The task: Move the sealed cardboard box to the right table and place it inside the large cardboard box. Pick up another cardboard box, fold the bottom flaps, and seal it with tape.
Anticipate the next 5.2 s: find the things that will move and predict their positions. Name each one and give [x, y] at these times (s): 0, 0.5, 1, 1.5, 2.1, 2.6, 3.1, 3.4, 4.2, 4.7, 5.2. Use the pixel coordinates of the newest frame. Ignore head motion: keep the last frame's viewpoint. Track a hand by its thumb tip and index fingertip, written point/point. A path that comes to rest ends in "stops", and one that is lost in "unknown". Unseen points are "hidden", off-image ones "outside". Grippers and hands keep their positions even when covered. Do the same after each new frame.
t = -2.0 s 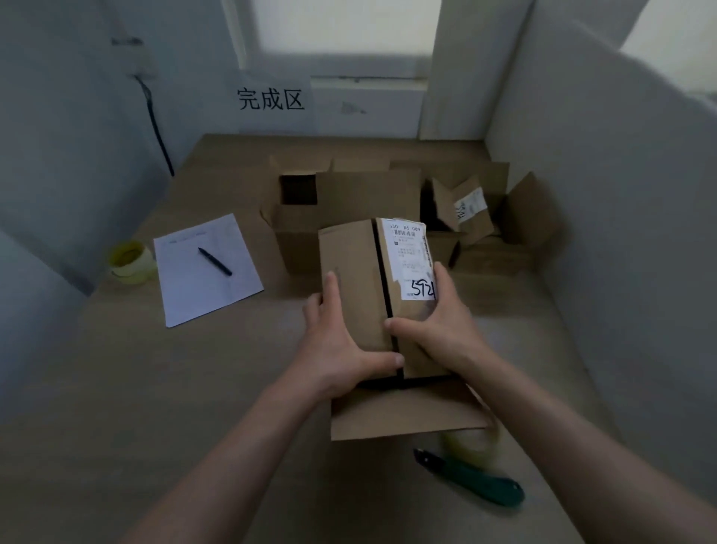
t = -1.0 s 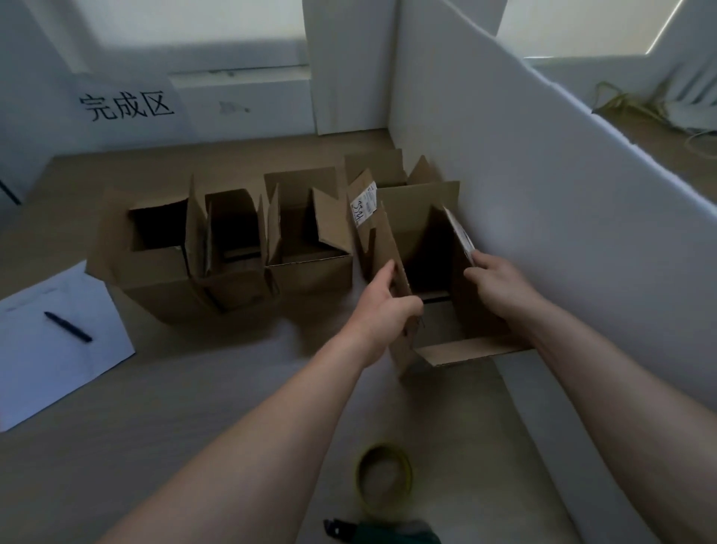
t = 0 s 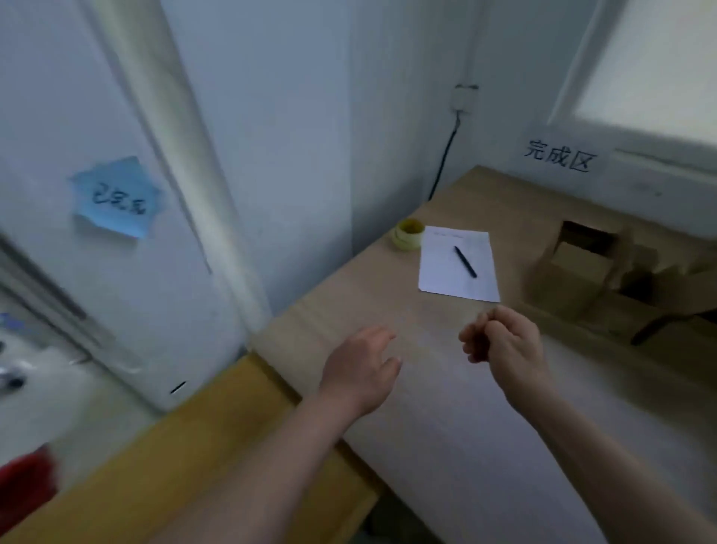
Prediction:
small cardboard box with white label: hidden outside outside outside outside outside outside outside outside [436, 480] [513, 428]
left hand: [397, 354]/[391, 331] [144, 531]/[122, 488] outside outside unknown
right hand: [488, 334]/[475, 336] [216, 415]/[237, 436] outside outside outside unknown

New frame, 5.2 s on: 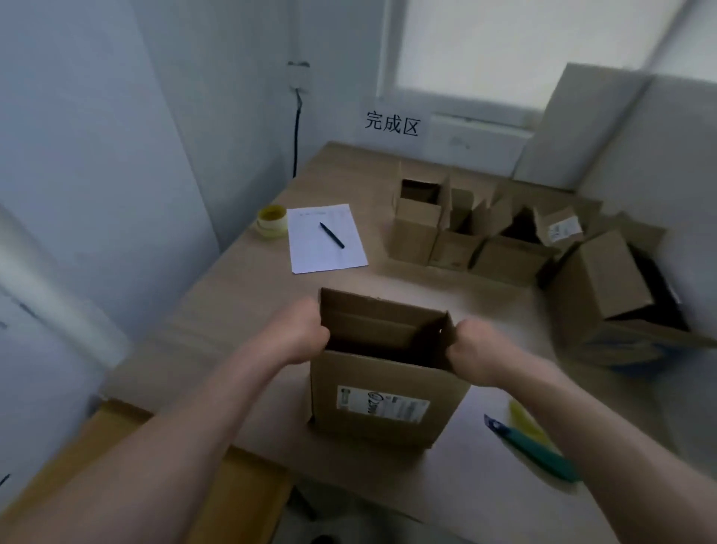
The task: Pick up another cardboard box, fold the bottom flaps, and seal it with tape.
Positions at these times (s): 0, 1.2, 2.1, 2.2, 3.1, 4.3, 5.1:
small cardboard box with white label: [384, 370] [390, 351] [385, 353] [387, 354] [415, 359] [389, 366] [389, 366]
yellow tape roll: [529, 422] [529, 422] [529, 422] [529, 422] [536, 418] [430, 345] [420, 334]
left hand: [319, 328]/[321, 328] [386, 344]/[375, 346] [364, 340]/[350, 339] [360, 329]/[352, 335] [408, 346]/[395, 353] [426, 304]/[430, 306] [384, 302]/[386, 309]
right hand: [452, 347]/[451, 358] [415, 341]/[435, 324] [422, 336]/[426, 314] [428, 341]/[429, 318] [550, 428]/[545, 425] [441, 332]/[433, 343] [432, 334]/[436, 328]

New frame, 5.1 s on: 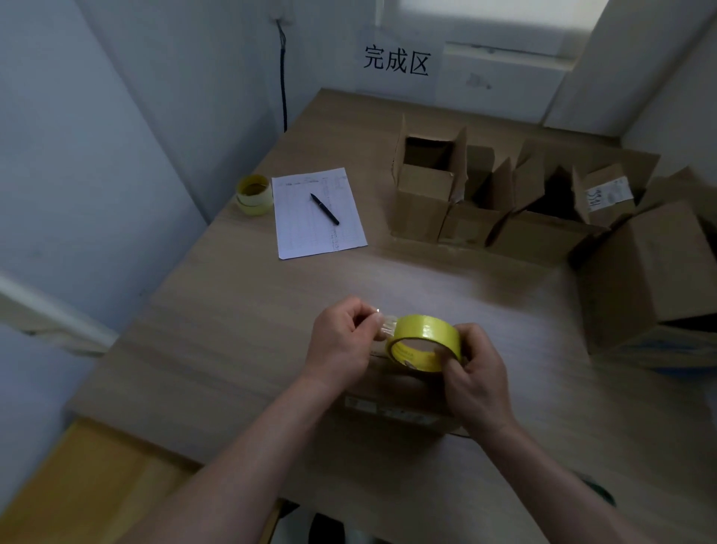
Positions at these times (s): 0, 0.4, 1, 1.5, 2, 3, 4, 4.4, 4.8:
small cardboard box with white label: [398, 390] [398, 390] [398, 390] [376, 381] [395, 385] [418, 381] [438, 348] [437, 349] [455, 360]
yellow tape roll: [423, 343] [403, 342] [380, 345] [370, 346] [385, 339] [502, 411] [422, 442] [426, 437] [419, 460]
left hand: [377, 314]/[379, 325] [345, 319]/[348, 330] [320, 338]/[322, 346] [320, 342]/[309, 319] [336, 330]/[345, 320] [349, 330]/[356, 314] [422, 358]/[425, 321] [442, 440]/[413, 406] [422, 424]/[427, 429]
right hand: [437, 350]/[442, 346] [422, 349]/[424, 343] [398, 358]/[403, 343] [384, 355]/[394, 345] [384, 347]/[401, 343] [481, 365]/[501, 381] [440, 377]/[446, 335] [437, 368]/[434, 334] [442, 369]/[437, 333]

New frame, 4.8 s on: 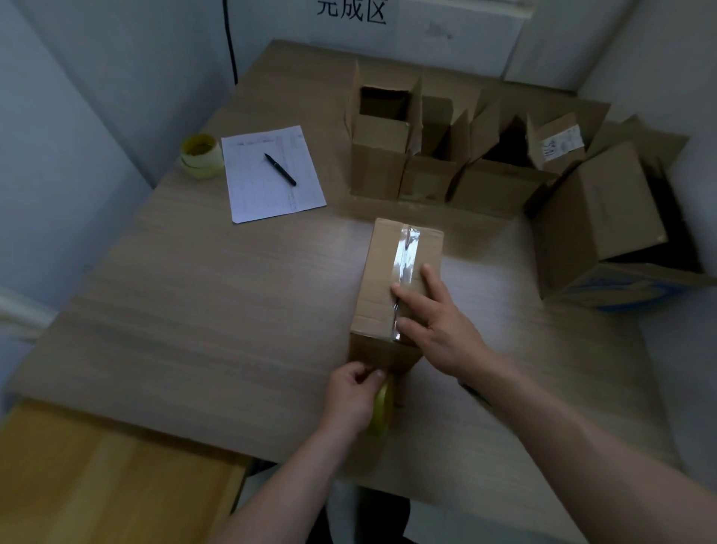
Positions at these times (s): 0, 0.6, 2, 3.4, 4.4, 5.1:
small cardboard box with white label: [395, 294] [396, 278] stops
yellow tape roll: [380, 406] [380, 395] [416, 415] [434, 384] [403, 398] [452, 323]
green utility knife: [475, 395] [503, 375] [526, 419] stops
left hand: [382, 372]/[385, 375] [384, 355]/[381, 352] [413, 385]/[434, 368] [429, 362]/[430, 342] [395, 369]/[396, 370] [364, 302]/[362, 313]
right hand: [397, 316]/[393, 283] [501, 385]/[497, 376] [416, 384]/[410, 376] [430, 357]/[450, 377] [399, 349]/[399, 365] [425, 321]/[441, 289]

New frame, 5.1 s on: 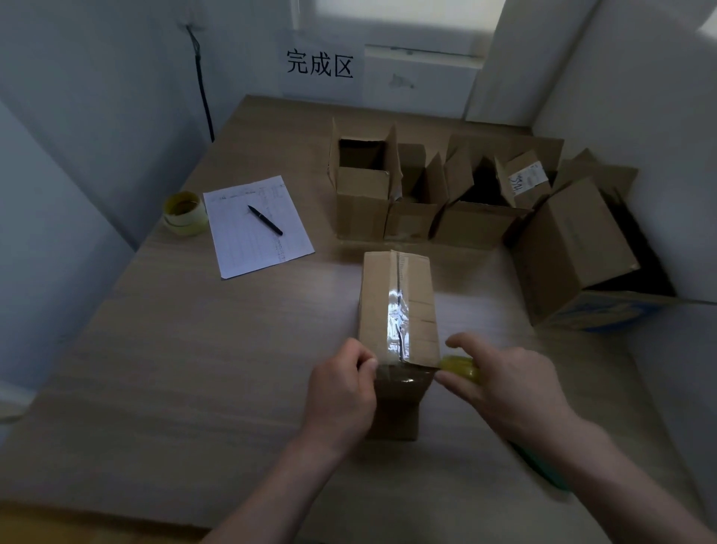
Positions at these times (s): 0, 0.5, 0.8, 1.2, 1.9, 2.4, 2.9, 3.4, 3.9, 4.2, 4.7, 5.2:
yellow tape roll: [460, 371] [468, 375] [459, 367] [452, 376] [465, 381] [486, 335] [488, 333] [494, 335] [496, 336] [492, 335] [488, 342] [461, 368]
green utility knife: [541, 467] [541, 467] [541, 467] [541, 467] [541, 467] [541, 467] [517, 426] [473, 414] [471, 412] [488, 432] [513, 462] [513, 462]
left hand: [371, 357]/[372, 371] [351, 356]/[352, 366] [350, 355]/[351, 365] [391, 347]/[388, 302] [440, 377]/[434, 354] [478, 354]/[484, 341] [462, 354]/[472, 347] [476, 354]/[481, 343] [477, 356]/[481, 347] [471, 356]/[477, 347] [467, 358]/[470, 350] [445, 329]/[452, 323]
right hand: [435, 374]/[445, 337] [453, 368]/[450, 342] [432, 366]/[432, 333] [427, 382]/[431, 342] [464, 390]/[457, 380] [473, 361]/[486, 354] [516, 441]/[515, 425] [467, 432]/[467, 403] [464, 431]/[471, 401] [487, 445]/[494, 423] [462, 361]/[464, 320] [442, 368]/[447, 375]

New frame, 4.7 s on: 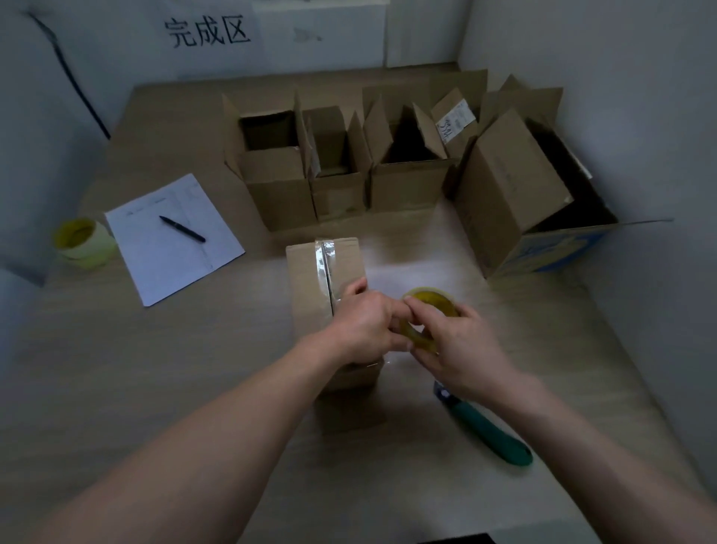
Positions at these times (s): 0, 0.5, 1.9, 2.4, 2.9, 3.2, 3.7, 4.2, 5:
small cardboard box with white label: [330, 312] [326, 309] [305, 323] [301, 324] [301, 319] [314, 307] [289, 323] [298, 289] [284, 291]
yellow tape roll: [431, 317] [409, 350] [427, 314] [354, 290] [352, 290] [403, 287] [415, 284] [383, 293] [390, 353]
left hand: [414, 338]/[413, 331] [381, 315]/[389, 307] [388, 373]/[370, 354] [284, 345]/[266, 332] [334, 337]/[297, 306] [344, 361]/[309, 296] [377, 314]/[334, 297] [347, 335]/[334, 301] [366, 328]/[384, 311]
right hand: [408, 344]/[403, 299] [390, 355]/[396, 362] [411, 316]/[424, 328] [313, 310]/[332, 301] [331, 300]/[338, 297] [404, 275]/[399, 290] [401, 275]/[403, 287] [355, 306]/[374, 297] [391, 349]/[382, 360]

